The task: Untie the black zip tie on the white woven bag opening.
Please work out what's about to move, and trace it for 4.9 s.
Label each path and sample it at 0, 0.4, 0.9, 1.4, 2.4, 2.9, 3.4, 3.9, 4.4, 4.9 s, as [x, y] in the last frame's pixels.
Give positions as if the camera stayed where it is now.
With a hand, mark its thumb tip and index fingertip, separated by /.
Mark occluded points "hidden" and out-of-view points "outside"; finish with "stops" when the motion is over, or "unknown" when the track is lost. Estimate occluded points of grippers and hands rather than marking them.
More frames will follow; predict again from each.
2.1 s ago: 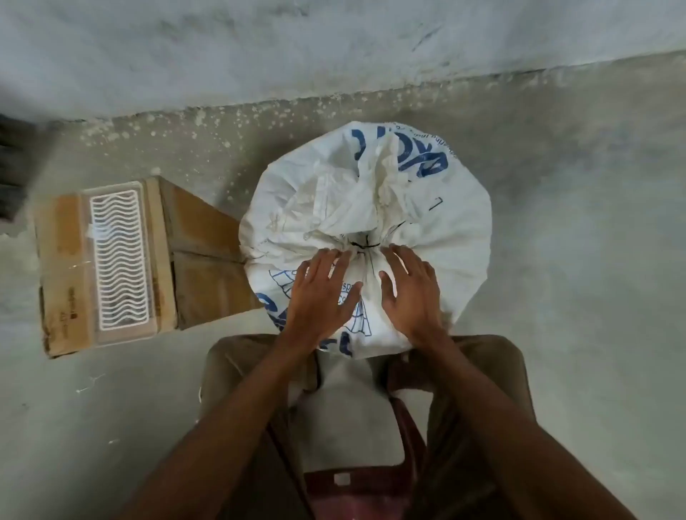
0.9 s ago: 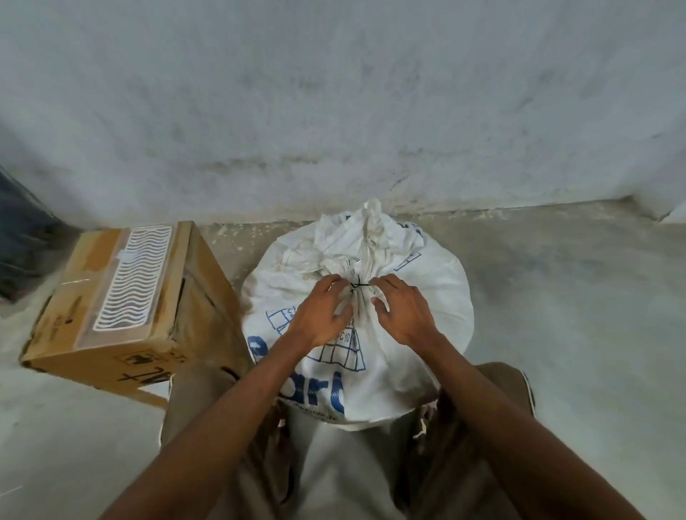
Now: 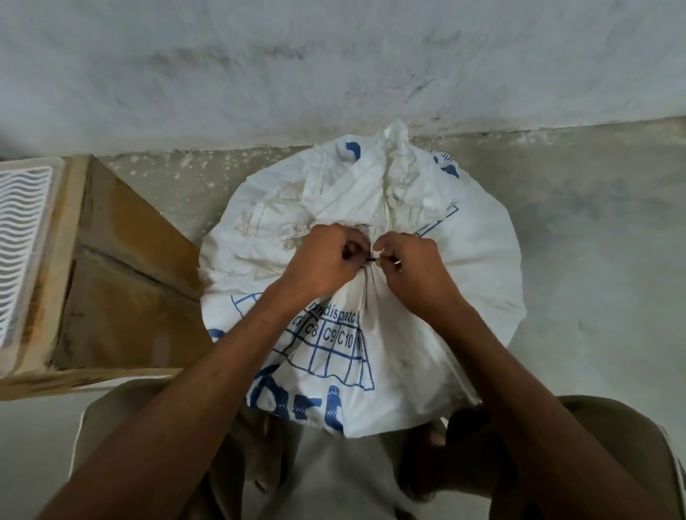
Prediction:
black zip tie: [371, 259] [372, 259] [374, 257] [376, 257] [366, 256] [346, 255] [348, 253] [350, 257] [342, 256] [342, 257]
left hand: [361, 256]/[370, 250] [358, 258]/[371, 254] [369, 257]/[372, 253] [373, 249]/[368, 254] [369, 236]/[348, 255] [317, 238]/[300, 258] [340, 268]/[340, 259] [343, 253]/[346, 255] [335, 256]/[336, 262] [330, 258]/[335, 262]
right hand: [388, 258]/[376, 249] [386, 273]/[378, 248] [395, 269]/[378, 252] [392, 265]/[380, 269] [381, 265]/[368, 252] [361, 258]/[356, 254] [351, 246]/[347, 249] [365, 258]/[344, 251] [348, 257]/[347, 264] [351, 258]/[353, 262]

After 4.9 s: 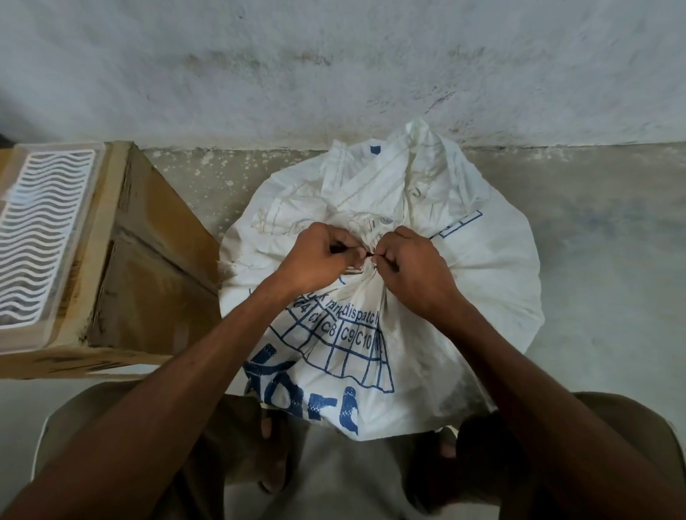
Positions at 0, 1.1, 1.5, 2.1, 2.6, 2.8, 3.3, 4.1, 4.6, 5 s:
black zip tie: [369, 254] [376, 249] [379, 250] [384, 244] [384, 242] [385, 239] [381, 242] [387, 233] [398, 227] [421, 239]
left hand: [358, 254]/[362, 258] [374, 256]/[369, 252] [373, 255]/[374, 251] [382, 251]/[377, 248] [370, 246]/[374, 242] [375, 242]/[379, 241] [383, 247]/[382, 246] [384, 238]/[381, 242] [369, 233]/[366, 238] [335, 265]/[338, 248]
right hand: [378, 255]/[380, 259] [386, 252]/[387, 254] [386, 251]/[384, 251] [394, 247]/[391, 245] [388, 249]/[384, 242] [392, 245]/[392, 238] [392, 245]/[386, 241] [396, 238]/[395, 236] [403, 233]/[403, 233] [425, 255]/[427, 250]

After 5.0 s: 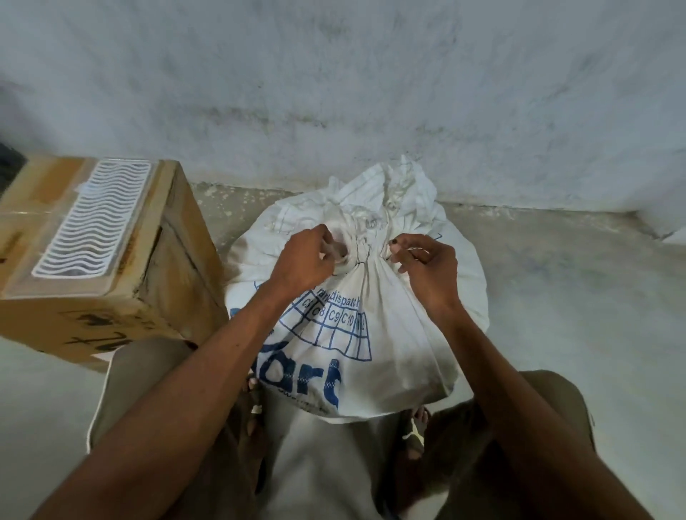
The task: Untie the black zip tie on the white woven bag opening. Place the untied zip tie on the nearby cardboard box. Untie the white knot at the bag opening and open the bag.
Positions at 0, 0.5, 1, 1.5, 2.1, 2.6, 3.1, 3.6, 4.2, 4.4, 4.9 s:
black zip tie: [392, 243] [273, 247] [74, 218] [74, 202] [79, 195] [89, 231] stops
white woven bag with blue print: [359, 292] [359, 292] [359, 292] [359, 292] [359, 292] [359, 292] [359, 292] [361, 291] [365, 292] [369, 303] [371, 345]
left hand: [330, 259]/[332, 247] [276, 267]/[285, 259] [76, 248]/[86, 247] [61, 223]/[51, 219] [86, 213]/[81, 210] [193, 228]/[191, 224] [341, 290]/[337, 288] [357, 255]/[348, 250] [347, 268]/[346, 254] [387, 282]/[372, 282] [380, 348]/[380, 339]
right hand: [395, 248]/[396, 246] [267, 213]/[270, 205] [52, 162]/[69, 159] [80, 174]/[93, 176] [101, 173]/[120, 166] [207, 212]/[214, 202] [377, 281]/[380, 274] [380, 261]/[388, 258] [402, 265]/[409, 261] [406, 288]/[415, 287] [423, 346]/[426, 342]

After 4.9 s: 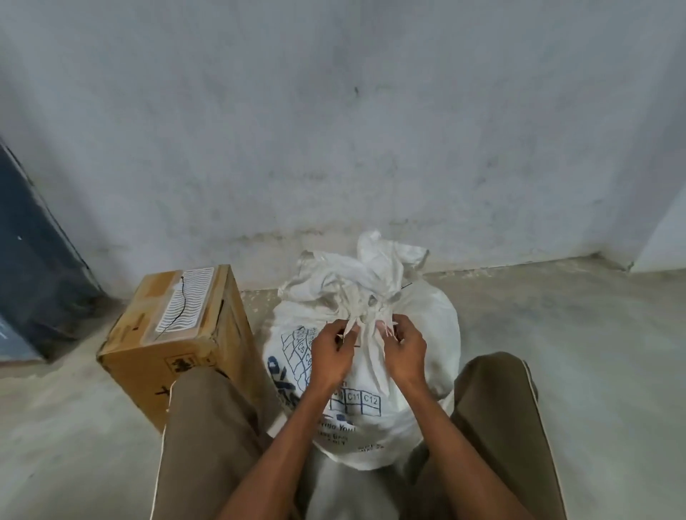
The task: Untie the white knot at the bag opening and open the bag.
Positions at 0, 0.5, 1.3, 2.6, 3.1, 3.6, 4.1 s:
left hand: [356, 326]/[358, 325] [359, 296]/[363, 304] [357, 303]/[359, 295] [323, 289]/[314, 240] [328, 336]/[304, 296] [345, 322]/[346, 287] [352, 288]/[344, 263]
right hand: [382, 323]/[384, 321] [387, 309]/[397, 301] [391, 297]/[376, 298] [400, 288]/[404, 277] [412, 337]/[451, 310] [390, 324]/[414, 302] [391, 312]/[403, 300]

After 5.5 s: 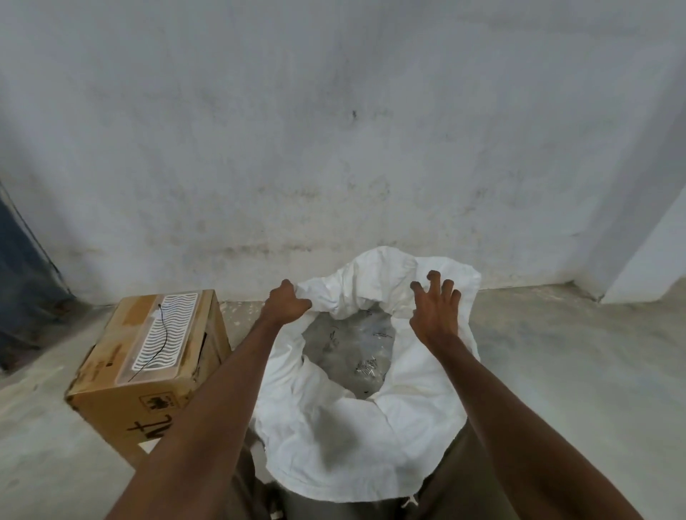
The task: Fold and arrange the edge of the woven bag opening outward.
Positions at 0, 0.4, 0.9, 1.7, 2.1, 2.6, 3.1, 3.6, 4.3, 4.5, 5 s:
white woven bag with blue print: [364, 373] [364, 374] [355, 360] [351, 365] [354, 365] [361, 367] [370, 372] [370, 379] [362, 368] stops
left hand: [312, 305]/[291, 294] [324, 285]/[308, 292] [316, 250]/[317, 273] [319, 274]/[317, 285] [328, 271]/[320, 281] [349, 267]/[341, 274] [373, 271]/[366, 281] [397, 275]/[391, 280] [393, 278]/[387, 289] [413, 278]/[402, 289] [405, 275]/[399, 278]
right hand: [426, 327]/[422, 301] [389, 318]/[391, 296] [334, 284]/[330, 238] [335, 271]/[340, 268] [344, 255]/[361, 274] [355, 251]/[364, 275] [381, 257]/[383, 285] [393, 264]/[394, 283] [409, 277]/[417, 298] [426, 272]/[435, 305] [424, 328]/[431, 317]

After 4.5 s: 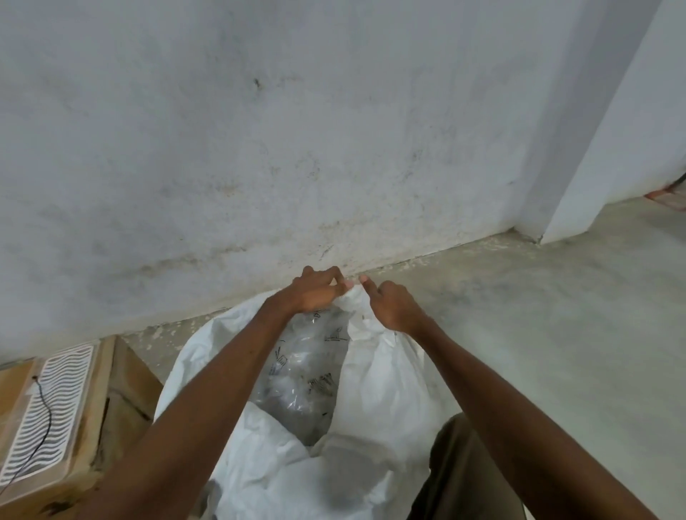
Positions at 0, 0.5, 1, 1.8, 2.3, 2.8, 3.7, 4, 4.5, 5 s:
white woven bag with blue print: [305, 407] [301, 407] [300, 419] [278, 411] [274, 439] [281, 439] [284, 425] [283, 420] stops
left hand: [348, 281]/[339, 293] [339, 279]/[333, 283] [349, 304]/[335, 311] [357, 393]/[351, 351] [338, 371]/[340, 360] [296, 412]/[278, 374] [299, 438]/[282, 412] [291, 426]/[302, 421] [249, 479]/[268, 451] [256, 458]/[266, 421]
right hand: [361, 273]/[378, 310] [369, 342]/[377, 323] [354, 325]/[391, 322] [402, 308]/[386, 304] [362, 382]/[353, 360] [374, 378]/[360, 344] [344, 406]/[331, 388] [338, 420]/[331, 389] [356, 444]/[335, 418] [292, 445]/[293, 433]

